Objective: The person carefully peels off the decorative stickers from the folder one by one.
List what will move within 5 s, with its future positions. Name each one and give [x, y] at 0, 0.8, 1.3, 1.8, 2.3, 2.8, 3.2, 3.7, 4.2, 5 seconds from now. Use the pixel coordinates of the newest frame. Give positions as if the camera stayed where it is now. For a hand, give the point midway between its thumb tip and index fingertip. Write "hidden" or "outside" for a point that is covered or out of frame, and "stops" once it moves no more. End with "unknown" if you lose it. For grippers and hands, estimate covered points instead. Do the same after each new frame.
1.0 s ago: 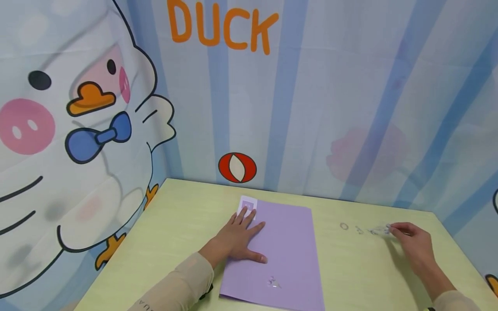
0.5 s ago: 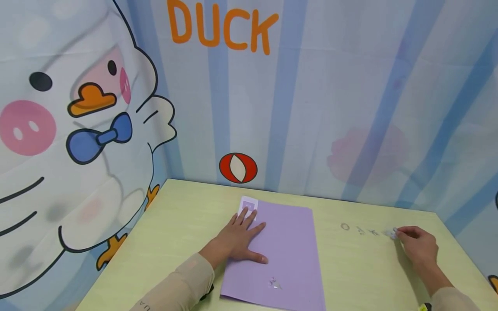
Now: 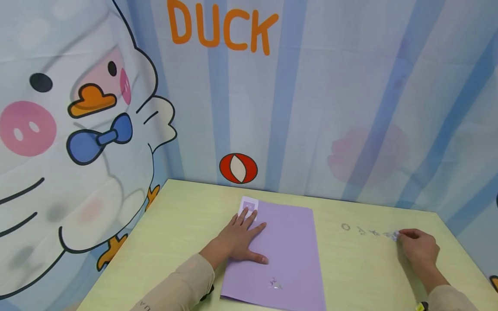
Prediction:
right hand: [388, 227] [386, 224] [361, 218] [332, 222] [318, 223] [308, 229] [293, 242] [277, 260] [270, 273] [270, 272]

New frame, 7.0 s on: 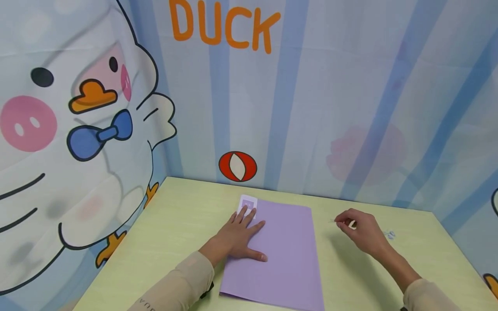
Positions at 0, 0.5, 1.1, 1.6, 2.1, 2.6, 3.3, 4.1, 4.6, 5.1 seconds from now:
purple folder: [275, 252] [275, 252] [275, 252] [275, 252] [275, 252] [275, 252] [275, 252] [273, 247] [279, 220] [296, 206]
small lavender flower sticker: [332, 222] [344, 236] [344, 240] stops
right hand: [328, 218] [339, 230] [337, 234] [337, 234] [340, 231] [328, 223] [307, 229] [280, 245] [282, 224] [299, 202]

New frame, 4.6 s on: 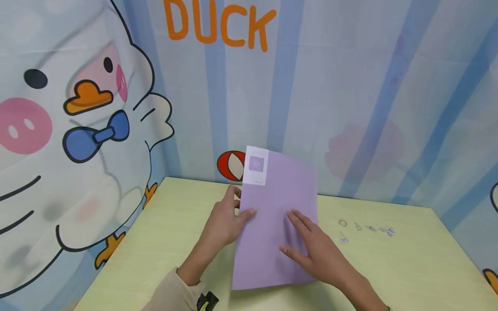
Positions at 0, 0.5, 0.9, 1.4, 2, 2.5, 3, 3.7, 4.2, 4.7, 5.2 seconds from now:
purple folder: [278, 219] [294, 204] [308, 198] [315, 189] [318, 183] [311, 196] [292, 224] [273, 232] [266, 241] [264, 245] [264, 247]
left hand: [249, 202] [280, 204] [295, 214] [306, 219] [312, 221] [253, 180] [251, 197] [239, 211] [233, 220] [231, 223] [232, 226]
right hand: [280, 223] [297, 200] [305, 196] [313, 201] [332, 198] [346, 188] [330, 192] [310, 202] [300, 212] [298, 218] [299, 219]

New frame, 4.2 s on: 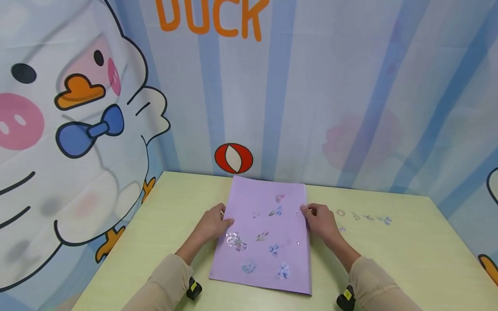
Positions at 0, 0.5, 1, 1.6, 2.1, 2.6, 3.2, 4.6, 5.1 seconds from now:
left hand: [231, 212] [230, 216] [230, 219] [250, 207] [272, 203] [270, 208] unknown
right hand: [298, 204] [297, 209] [297, 211] [296, 205] [279, 198] [277, 201] stops

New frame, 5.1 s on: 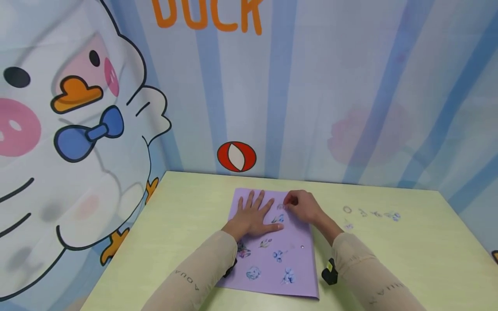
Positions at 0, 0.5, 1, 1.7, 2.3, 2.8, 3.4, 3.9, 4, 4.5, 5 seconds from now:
pink flower sticker: [281, 206] [295, 200] [311, 201] [336, 202] [356, 211] [363, 223] stops
right hand: [282, 200] [296, 196] [311, 196] [334, 197] [350, 203] [358, 215] [357, 218] [358, 218] [358, 218] [356, 215] [339, 205]

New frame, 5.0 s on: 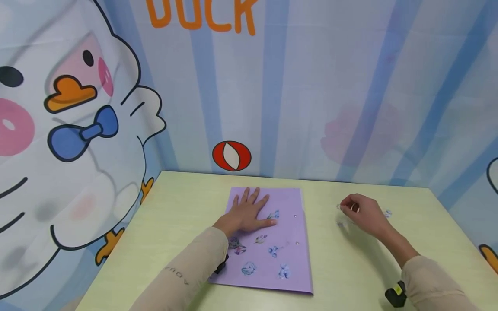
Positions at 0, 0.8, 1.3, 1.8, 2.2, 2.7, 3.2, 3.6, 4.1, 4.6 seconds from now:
left hand: [269, 203] [261, 209] unknown
right hand: [333, 203] [287, 195] [275, 207] [274, 210] [275, 209] [276, 207] [277, 207] [277, 206] [277, 204] [280, 199]

